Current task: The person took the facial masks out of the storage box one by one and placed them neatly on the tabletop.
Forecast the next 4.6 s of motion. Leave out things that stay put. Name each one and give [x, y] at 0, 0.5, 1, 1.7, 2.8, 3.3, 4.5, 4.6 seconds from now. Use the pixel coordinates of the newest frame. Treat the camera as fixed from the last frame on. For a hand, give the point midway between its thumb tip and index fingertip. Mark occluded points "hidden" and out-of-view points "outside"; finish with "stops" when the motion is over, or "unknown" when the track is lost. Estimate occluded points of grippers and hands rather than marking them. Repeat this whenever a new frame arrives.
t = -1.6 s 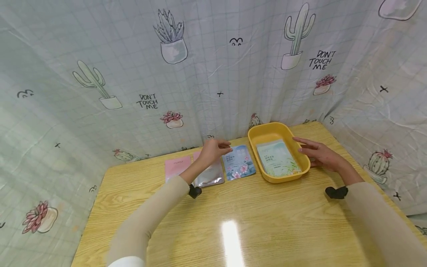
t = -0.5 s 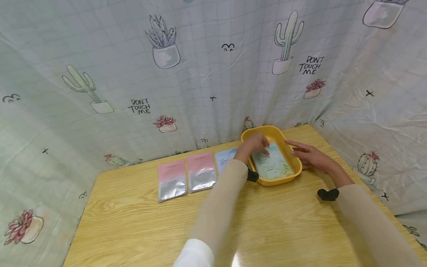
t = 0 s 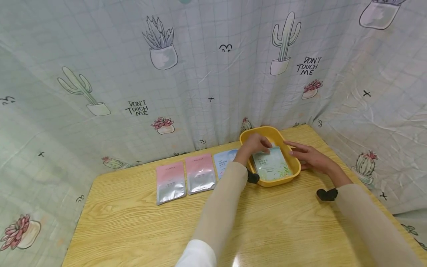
green facial mask packet: [272, 164] [272, 165] [273, 163] [277, 161] [282, 160] [279, 152] [246, 142] [243, 143]
left hand: [270, 150] [270, 150] [272, 151] [271, 158] [267, 165] [260, 158] [233, 150] [226, 152]

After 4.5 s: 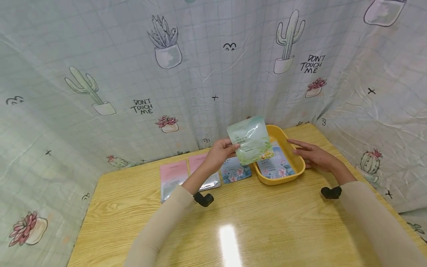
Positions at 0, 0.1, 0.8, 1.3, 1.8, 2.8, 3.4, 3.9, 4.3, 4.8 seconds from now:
green facial mask packet: [250, 140] [247, 142] [216, 155] [176, 172] [163, 216] [167, 225] [169, 226] stops
left hand: [237, 148] [229, 150] [197, 162] [163, 180] [152, 219] [160, 225] [159, 227] [154, 226] [171, 198] [225, 170]

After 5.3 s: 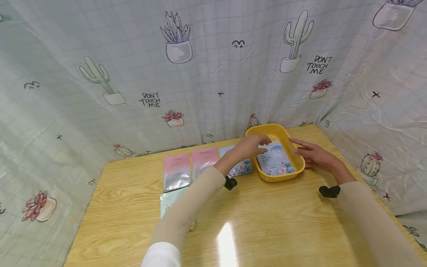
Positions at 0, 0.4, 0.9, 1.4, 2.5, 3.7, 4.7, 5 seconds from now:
blue floral facial mask packet: [274, 159] [274, 159] [278, 160] [278, 159] [280, 157] [273, 145] [228, 141] [221, 144]
left hand: [268, 148] [280, 145] [276, 147] [277, 145] [273, 150] [254, 148] [212, 148] [207, 150]

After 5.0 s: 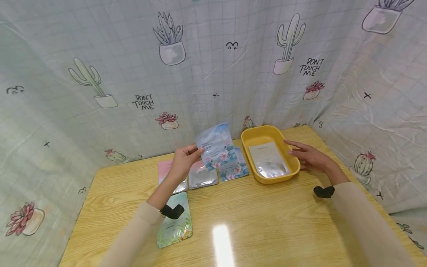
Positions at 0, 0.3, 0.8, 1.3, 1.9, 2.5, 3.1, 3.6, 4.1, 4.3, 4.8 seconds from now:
blue floral facial mask packet: [216, 146] [207, 148] [198, 146] [196, 153] [196, 163] [201, 185] [203, 202] [202, 207] [205, 202] stops
left hand: [203, 152] [195, 156] [188, 157] [187, 160] [186, 170] [187, 192] [186, 207] [187, 207] [191, 196] [190, 197] [189, 202]

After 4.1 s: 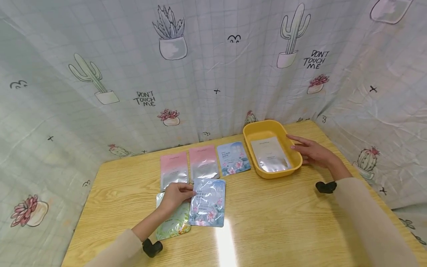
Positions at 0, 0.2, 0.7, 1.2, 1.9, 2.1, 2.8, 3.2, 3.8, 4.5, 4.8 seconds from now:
blue floral facial mask packet: [207, 202] [207, 201] [208, 201] [216, 208] stops
left hand: [194, 192] [192, 192] [191, 197] [190, 200] [207, 182] [228, 171] [267, 146] [270, 142] [268, 140] [269, 140] [270, 137]

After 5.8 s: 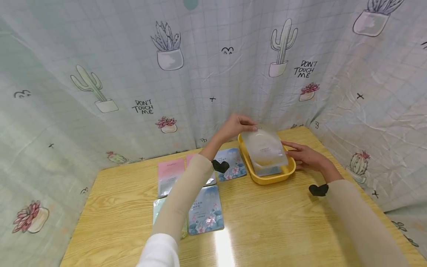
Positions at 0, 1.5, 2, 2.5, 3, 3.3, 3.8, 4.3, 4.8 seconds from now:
silver-white facial mask packet: [265, 148] [245, 142] [253, 148] [243, 150] [225, 164] [224, 179] [235, 198] [239, 192] [236, 188]
left hand: [256, 128] [240, 125] [247, 136] [230, 142] [214, 155] [211, 169] [222, 188] [226, 183] [224, 178]

